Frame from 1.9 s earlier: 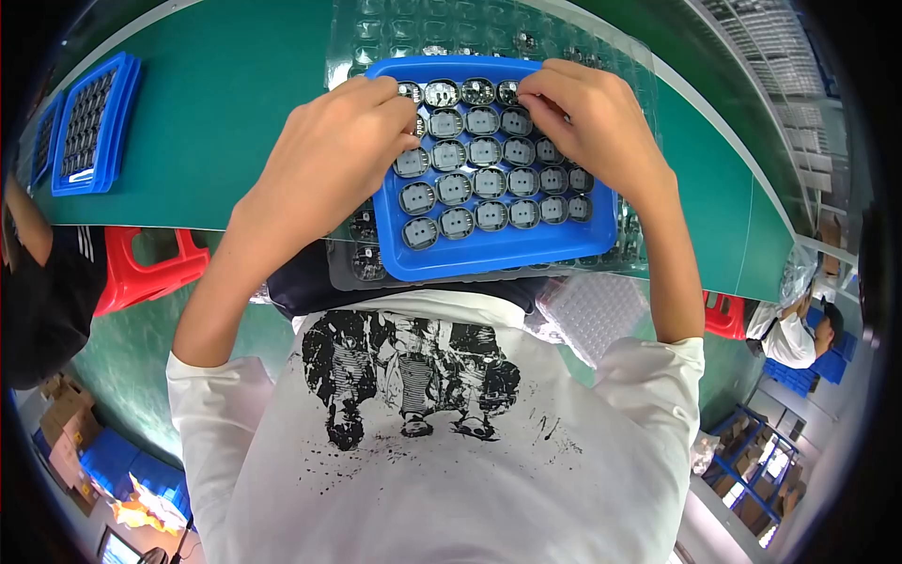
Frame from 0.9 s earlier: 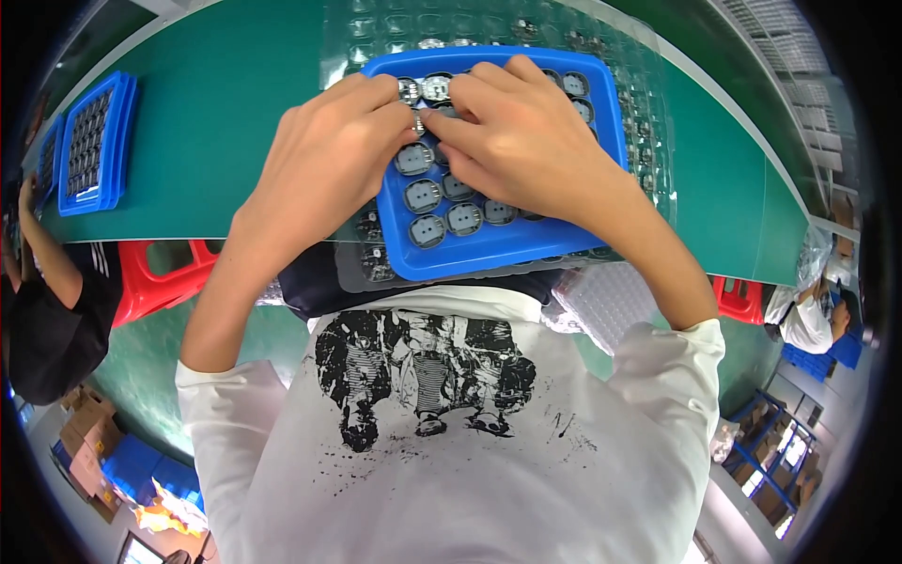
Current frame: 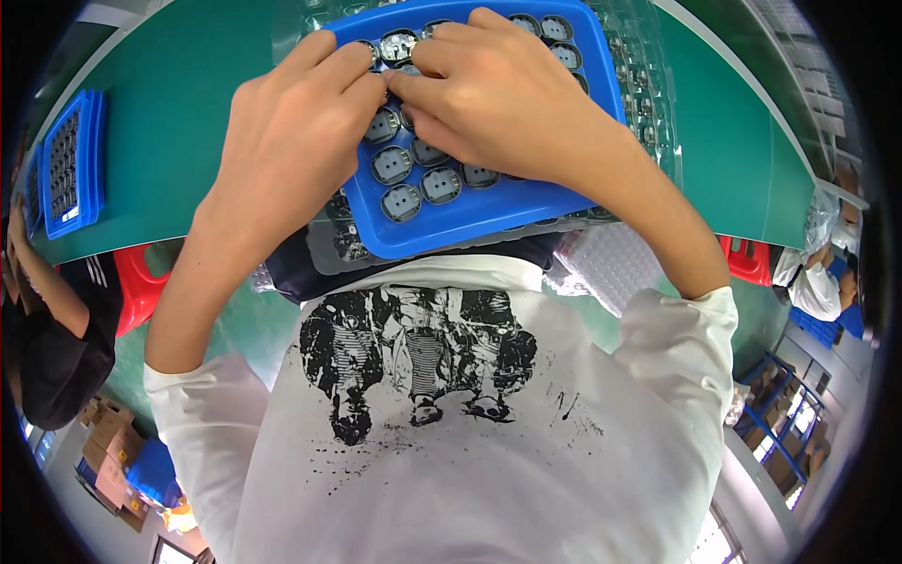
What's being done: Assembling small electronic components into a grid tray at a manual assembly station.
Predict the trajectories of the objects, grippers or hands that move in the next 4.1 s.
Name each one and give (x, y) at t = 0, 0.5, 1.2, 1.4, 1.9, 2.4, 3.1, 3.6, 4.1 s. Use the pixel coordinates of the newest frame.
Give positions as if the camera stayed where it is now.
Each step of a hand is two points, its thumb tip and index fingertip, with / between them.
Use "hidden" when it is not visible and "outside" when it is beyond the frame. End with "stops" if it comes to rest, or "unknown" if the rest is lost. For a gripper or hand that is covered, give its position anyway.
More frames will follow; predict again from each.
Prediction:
small round circuit board: hidden hidden hidden hidden (361, 50) (413, 68) stops
small round circuit board: hidden hidden hidden outside (526, 13) (517, 13) (521, 16) stops
left hand: (359, 99)/(363, 92) (366, 99)/(360, 90) outside outside (355, 64)/(348, 53) (401, 96)/(392, 88) (391, 93)/(386, 83) (398, 91)/(392, 84) (403, 89)/(394, 85)
right hand: (417, 114)/(428, 101) (436, 105)/(411, 83) outside outside (542, 37)/(541, 27) (540, 39)/(539, 31) (541, 37)/(536, 25) stops

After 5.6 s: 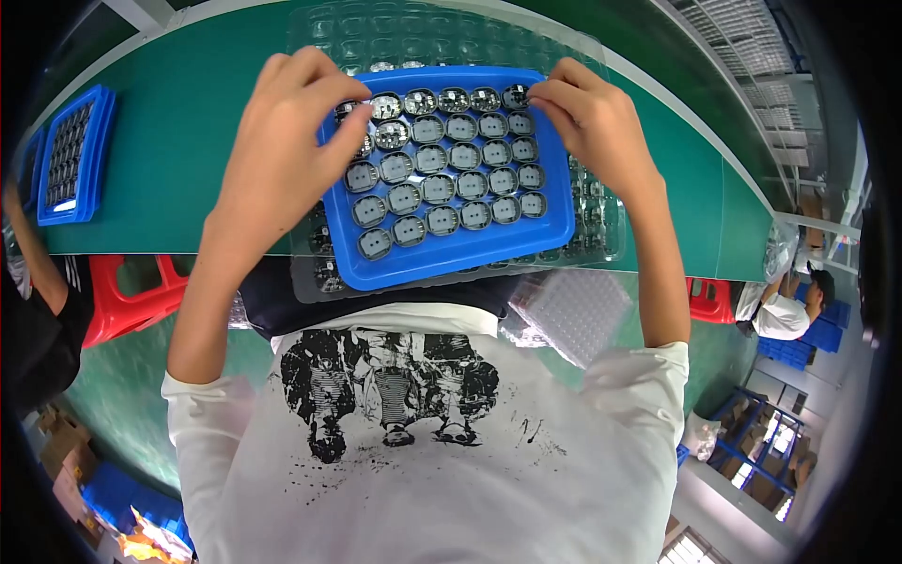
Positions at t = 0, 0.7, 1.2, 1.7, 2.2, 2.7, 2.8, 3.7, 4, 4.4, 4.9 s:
blue plastic tray of grey housings: (451, 172) (451, 172) (454, 175) (462, 189) stops
small round circuit board: (516, 96) (518, 101) (538, 125) stops
small round circuit board: hidden hidden hidden (571, 79) (545, 155) stops
small round circuit board: hidden hidden hidden hidden hidden (389, 73) (390, 74) (449, 141) stops
small round circuit board: hidden hidden hidden hidden hidden hidden hidden (474, 74) (492, 54) (510, 148) (503, 149)
left hand: (359, 113)/(355, 97) (307, 107)/(301, 93) (331, 125)/(331, 106) (320, 76)/(328, 65) (352, 78)/(346, 73) (377, 74)/(375, 69) (380, 75)/(374, 73) (426, 155)/(424, 146) (440, 158)/(440, 149) (437, 158)/(435, 152) (434, 157)/(431, 152)
right hand: (540, 102)/(538, 92) (538, 109)/(537, 100) (604, 95)/(597, 83) (578, 92)/(578, 86) (566, 169)/(564, 158) (554, 170)/(552, 160) (553, 171)/(552, 161) (485, 71)/(485, 65) (508, 69)/(507, 65) (538, 164)/(534, 153) (519, 164)/(521, 156)

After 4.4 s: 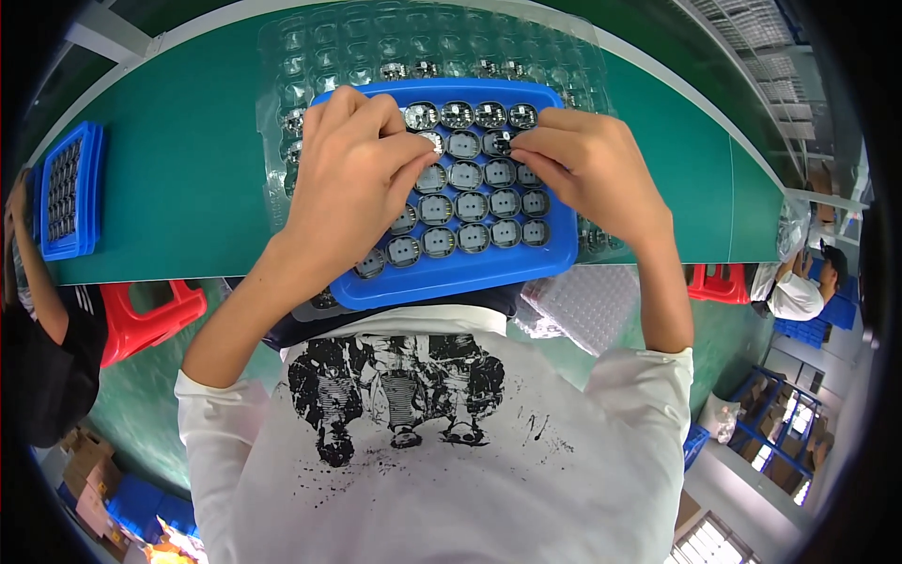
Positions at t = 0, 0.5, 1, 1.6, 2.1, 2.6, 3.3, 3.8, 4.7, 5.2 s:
small round circuit board: (488, 68) (488, 68) (488, 68) (488, 68) (493, 65) (466, 146) stops
left hand: (422, 161)/(419, 156) (419, 160)/(415, 155) (419, 161)/(417, 154) (431, 144)/(434, 121) (397, 71)/(389, 67) (401, 62)/(393, 59) (403, 59)/(395, 57) (403, 58)/(397, 57) (345, 206)/(344, 196) (354, 219)/(350, 206)
right hand: (528, 158)/(523, 146) (508, 159)/(510, 150) (508, 158)/(511, 150) (529, 129)/(532, 115) (505, 65)/(506, 60) (490, 158)/(492, 151) (489, 155)/(488, 147) (487, 154)/(489, 147) (481, 155)/(481, 143) (562, 70)/(560, 59)

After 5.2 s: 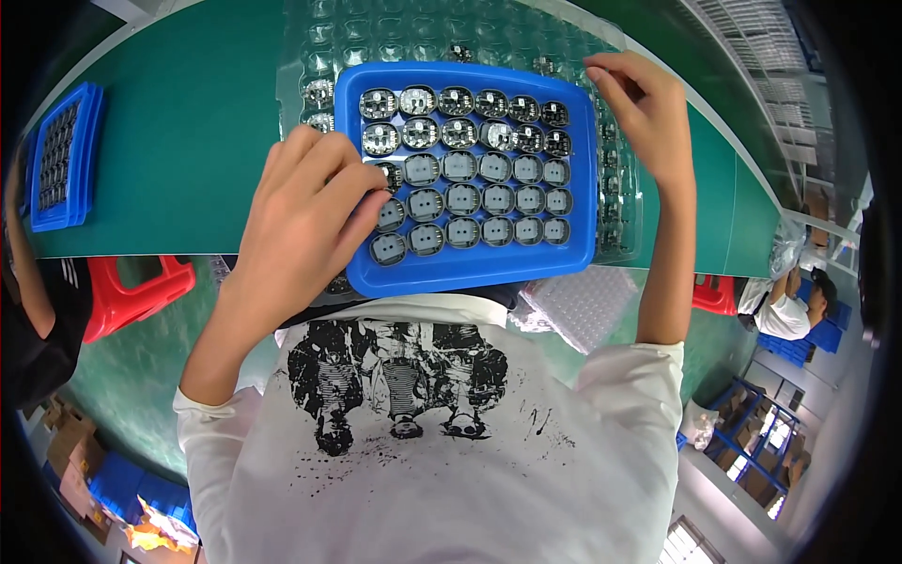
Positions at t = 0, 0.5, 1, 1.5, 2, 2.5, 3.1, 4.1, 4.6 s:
small round circuit board: (544, 65) (544, 64) (554, 59) (565, 53) (502, 167) (498, 167) stops
right hand: (592, 72)/(590, 61) (553, 69)/(548, 63) unknown

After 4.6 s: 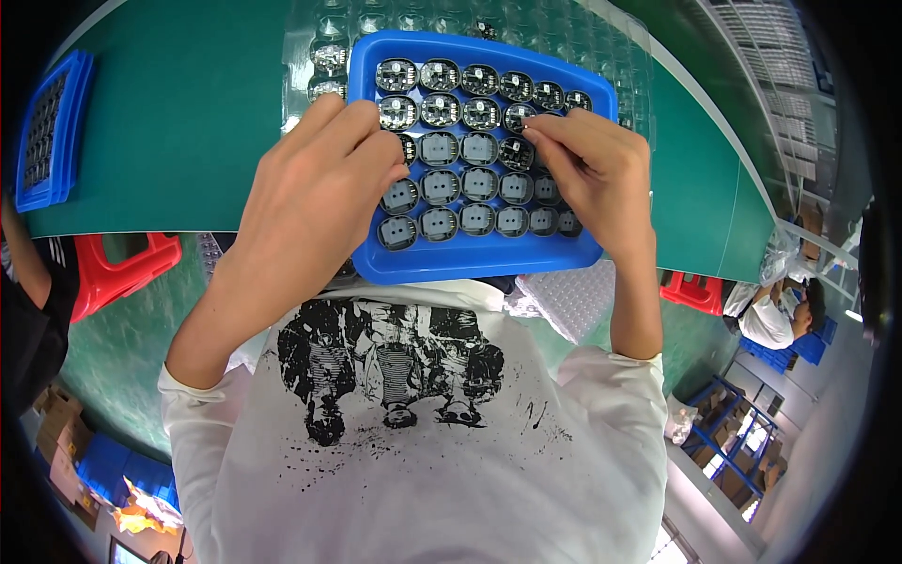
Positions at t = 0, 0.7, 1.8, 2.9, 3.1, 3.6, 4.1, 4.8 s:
blue plastic tray of grey housings: (489, 157) (486, 158) (473, 159) (528, 154) (548, 150) stops
small round circuit board: (519, 118) (576, 118) stops
small round circuit board: (403, 148) (475, 138) stops
small round circuit board: (485, 31) (485, 31) (485, 31) (485, 31) (485, 31) (544, 86) (593, 145) (547, 147)
small round circuit board: hidden hidden hidden (247, 70) (247, 70) (276, 67) (479, 176) (486, 175)
left hand: (392, 172)/(375, 167) (352, 146)/(340, 122) (262, 159)/(245, 107) (211, 125)/(188, 84) (229, 106)/(217, 61) (257, 80)/(259, 66) (438, 199)/(448, 184) (456, 198)/(471, 184)
right hand: (537, 132)/(531, 120) (613, 137)/(616, 127) (548, 165)/(553, 163) (615, 173)/(609, 161) (637, 172)/(636, 161) (424, 41)/(423, 39) (609, 159)/(614, 153) (562, 165)/(568, 153)

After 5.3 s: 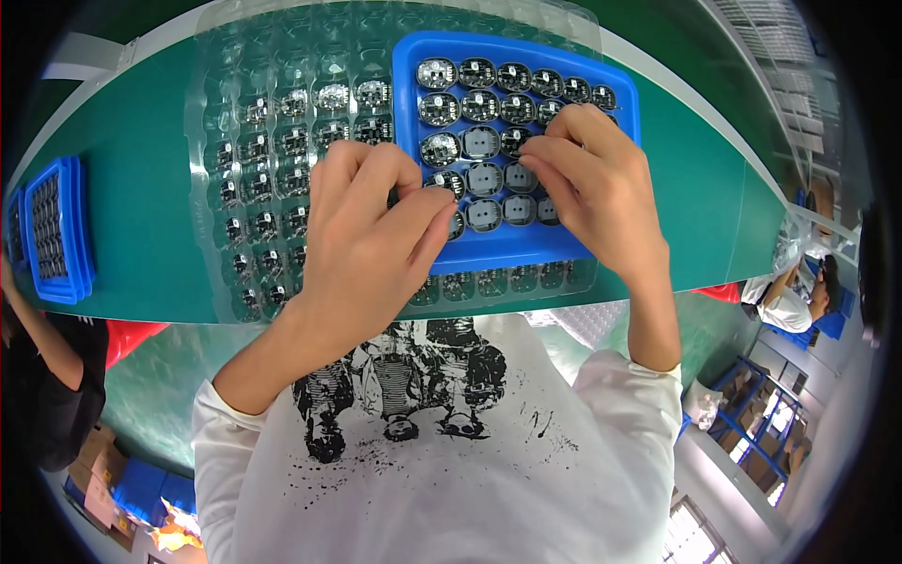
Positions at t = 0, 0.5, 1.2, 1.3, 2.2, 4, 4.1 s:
small round circuit board: (516, 142) (513, 139) (508, 140) (509, 141) (493, 150) stops
small round circuit board: hidden hidden hidden hidden (329, 203) (442, 215) (442, 215)
small round circuit board: hidden hidden hidden hidden (394, 66) (469, 134) (470, 135)
left hand: (435, 217)/(437, 206) (442, 215)/(440, 206) (422, 217)/(427, 200) (427, 219)/(429, 202) (285, 228)/(301, 215) (426, 253)/(430, 239) (425, 253)/(431, 238)
right hand: (532, 161)/(533, 148) (530, 160)/(530, 147) (530, 159)/(528, 141) (533, 159)/(531, 140) (437, 82)/(444, 68) (494, 152)/(492, 136) (495, 152)/(493, 136)

